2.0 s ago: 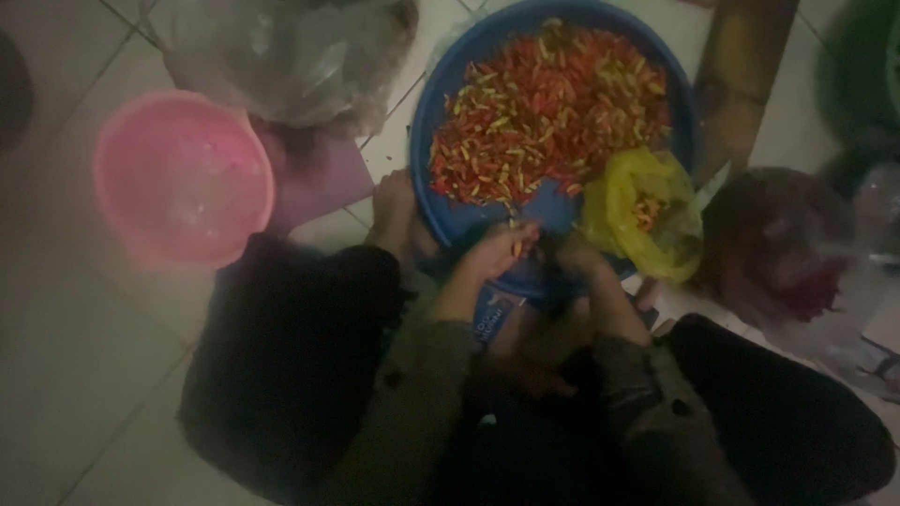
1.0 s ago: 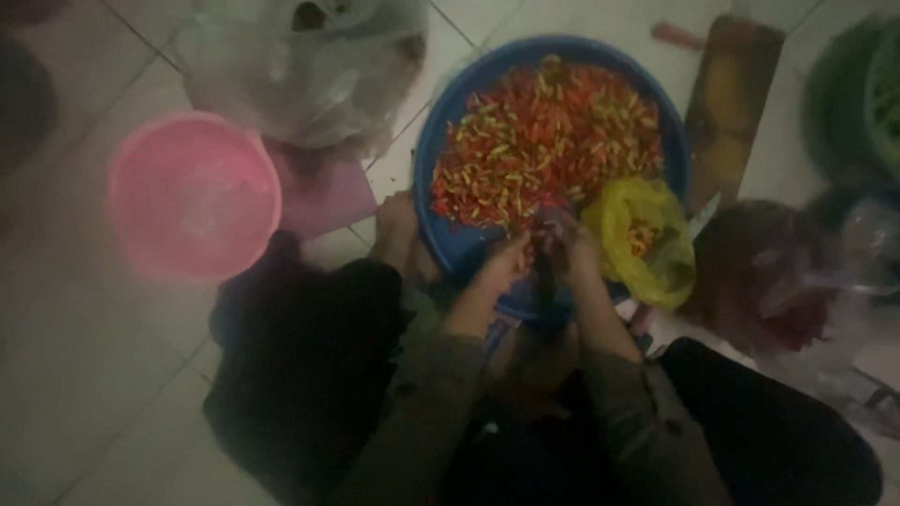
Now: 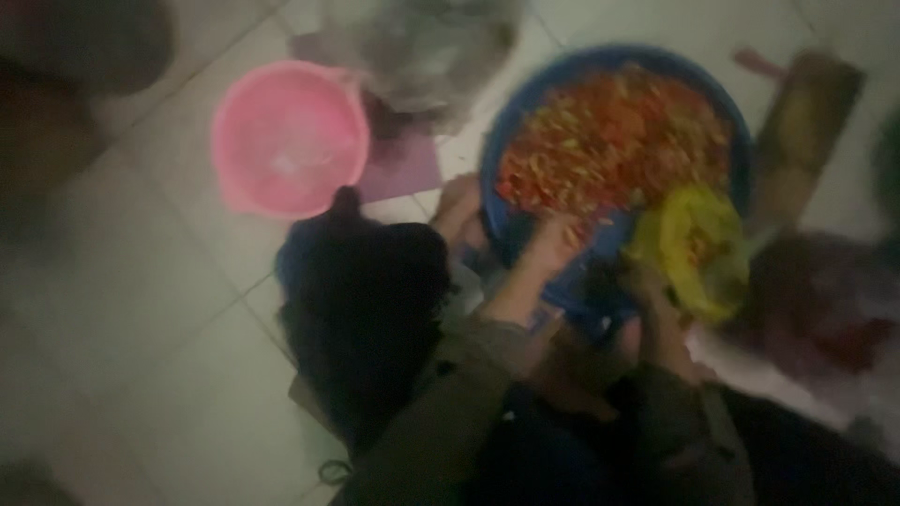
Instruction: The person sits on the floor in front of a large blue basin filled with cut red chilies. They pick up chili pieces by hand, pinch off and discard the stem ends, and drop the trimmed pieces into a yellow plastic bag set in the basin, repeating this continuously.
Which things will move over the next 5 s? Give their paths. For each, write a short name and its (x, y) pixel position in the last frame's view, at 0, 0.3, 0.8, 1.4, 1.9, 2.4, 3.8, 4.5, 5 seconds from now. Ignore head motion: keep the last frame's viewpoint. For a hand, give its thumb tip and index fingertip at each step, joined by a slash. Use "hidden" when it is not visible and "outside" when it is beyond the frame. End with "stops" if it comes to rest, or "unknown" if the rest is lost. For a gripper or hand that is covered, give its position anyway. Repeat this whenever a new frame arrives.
handful of chili pieces: (574, 233) (525, 230) (531, 254) (557, 243) (570, 268) (545, 263) (553, 236) (607, 248) hidden
left hand: (579, 203)/(588, 206) (527, 203)/(532, 202) (538, 230)/(541, 224) (577, 229)/(577, 227) (590, 246)/(589, 248) (561, 252)/(566, 247) (569, 229)/(572, 219) (626, 229)/(626, 232) (645, 205)/(654, 197)
right hand: (598, 264)/(600, 255) (591, 221)/(601, 221) (588, 242)/(589, 235) (560, 241)/(563, 223) (582, 255)/(581, 232) (595, 229)/(604, 231) (568, 235)/(562, 227) (587, 278)/(585, 263) (566, 275)/(573, 259)

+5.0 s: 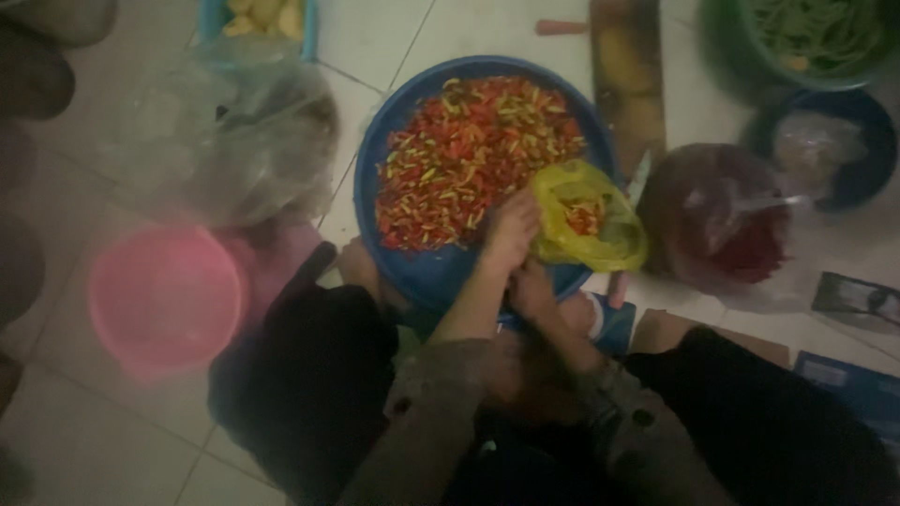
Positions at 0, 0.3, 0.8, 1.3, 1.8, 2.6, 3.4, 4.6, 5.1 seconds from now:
left hand: (530, 187)/(537, 176) (461, 204)/(462, 191) (480, 226)/(475, 218) (492, 216)/(493, 200) (512, 219)/(517, 217) (524, 281)/(522, 284) (506, 234)/(506, 226) (474, 215)/(470, 219) (495, 228)/(496, 230)
right hand: (499, 278)/(499, 260) (495, 292)/(493, 282) (518, 265)/(516, 257) (515, 229)/(510, 221) (513, 214)/(510, 201) (574, 208)/(567, 198) (530, 233)/(527, 224) (568, 221)/(566, 207) (504, 230)/(500, 224)

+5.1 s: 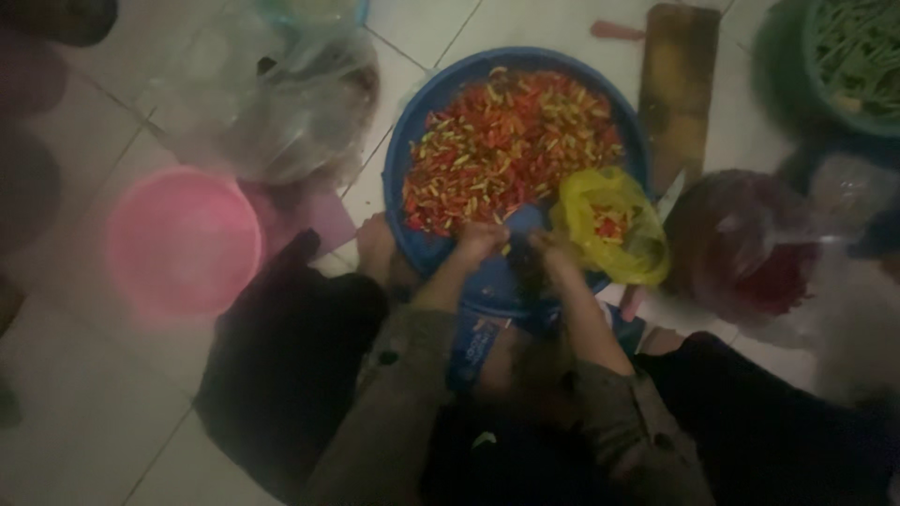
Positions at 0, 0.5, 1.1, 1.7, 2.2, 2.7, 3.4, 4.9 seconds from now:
left hand: (518, 225)/(518, 227) (534, 213)/(536, 213) (523, 269)/(519, 263) (525, 201)/(510, 211) (564, 167)/(567, 183) (500, 227)/(501, 224) (502, 225)/(492, 224) (531, 250)/(536, 245)
right hand: (527, 227)/(523, 222) (523, 224)/(521, 219) (623, 223)/(631, 204) (560, 215)/(559, 205) (577, 187)/(571, 185) (621, 211)/(627, 194) (538, 242)/(537, 230) (566, 224)/(557, 221)

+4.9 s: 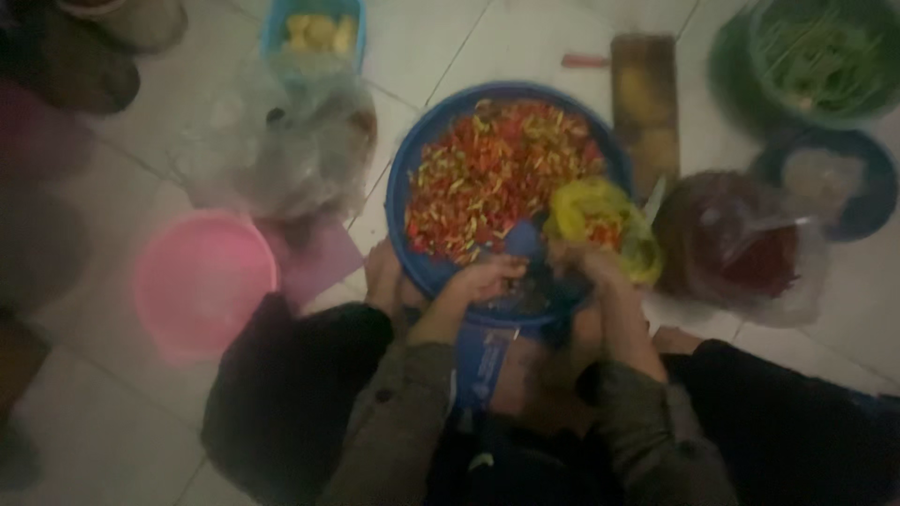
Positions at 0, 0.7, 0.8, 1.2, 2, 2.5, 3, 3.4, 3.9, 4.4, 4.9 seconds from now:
left hand: (529, 268)/(535, 263) (485, 259)/(490, 263) (482, 256)/(489, 258) (484, 237)/(489, 240) (536, 238)/(534, 244) (552, 265)/(550, 264) (491, 295)/(488, 298) (476, 266)/(478, 264) (506, 247)/(508, 258) (544, 255)/(548, 262) (492, 275)/(488, 279)
right hand: (560, 240)/(552, 238) (485, 248)/(485, 240) (488, 248)/(486, 239) (490, 239)/(492, 232) (529, 249)/(529, 233) (567, 232)/(562, 230) (503, 255)/(503, 252) (490, 267)/(490, 256) (504, 241)/(503, 231) (576, 222)/(584, 201) (497, 248)/(497, 239)

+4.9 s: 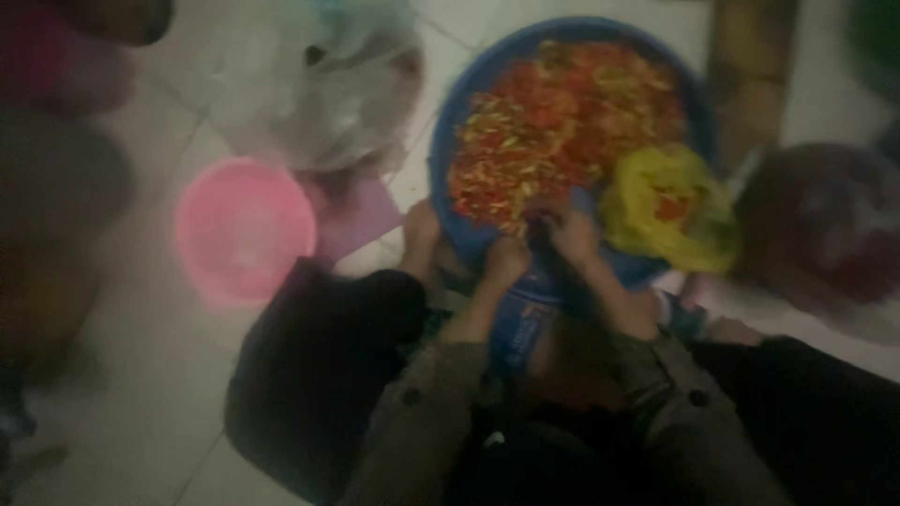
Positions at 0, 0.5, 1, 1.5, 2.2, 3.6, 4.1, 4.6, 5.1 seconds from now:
left hand: (535, 237)/(530, 241) (534, 215)/(539, 212) (556, 187)/(561, 196) (583, 211)/(583, 210) (575, 276)/(578, 271) (558, 219)/(567, 205) (568, 246)/(565, 244) (526, 212)/(528, 205) (552, 206)/(558, 205)
right hand: (545, 209)/(545, 199) (534, 220)/(533, 212) (554, 187)/(547, 172) (591, 198)/(588, 185) (710, 190)/(729, 170) (592, 199)/(590, 183) (699, 196)/(706, 182) (555, 226)/(559, 224) (556, 213)/(548, 209)

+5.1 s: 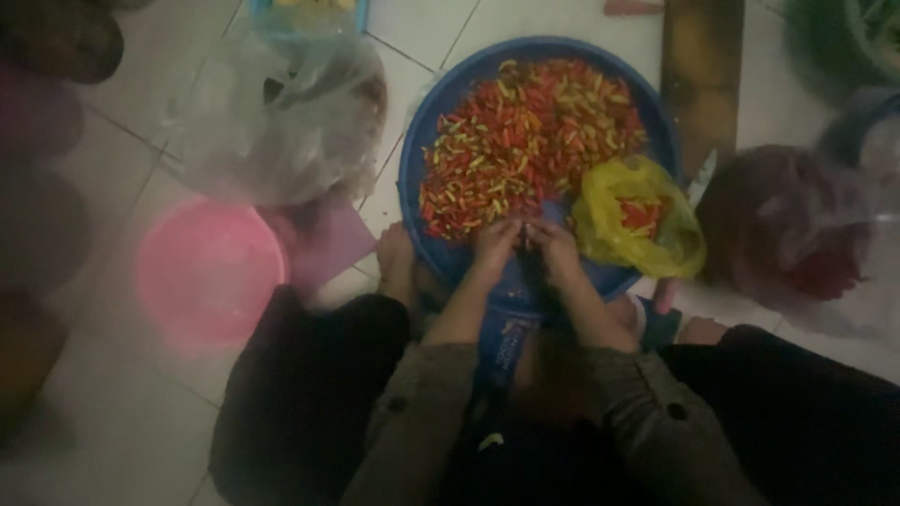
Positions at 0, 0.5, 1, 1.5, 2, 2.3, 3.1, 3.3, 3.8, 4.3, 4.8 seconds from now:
left hand: (522, 217)/(528, 216) (552, 222)/(561, 230) (526, 269)/(516, 273) (527, 275)/(520, 279) (530, 235)/(537, 247) (555, 277)/(557, 279) (525, 256)/(528, 262) (534, 237)/(533, 253) (561, 230)/(565, 243) (560, 251)/(562, 253) (491, 259)/(495, 253)
right hand: (527, 223)/(518, 219) (569, 227)/(562, 208) (567, 211)/(570, 195) (526, 265)/(524, 254) (540, 247)/(533, 239) (617, 207)/(622, 194) (541, 253)/(537, 238) (531, 256)/(529, 239) (572, 237)/(572, 213) (613, 217)/(613, 199) (572, 240)/(573, 227)

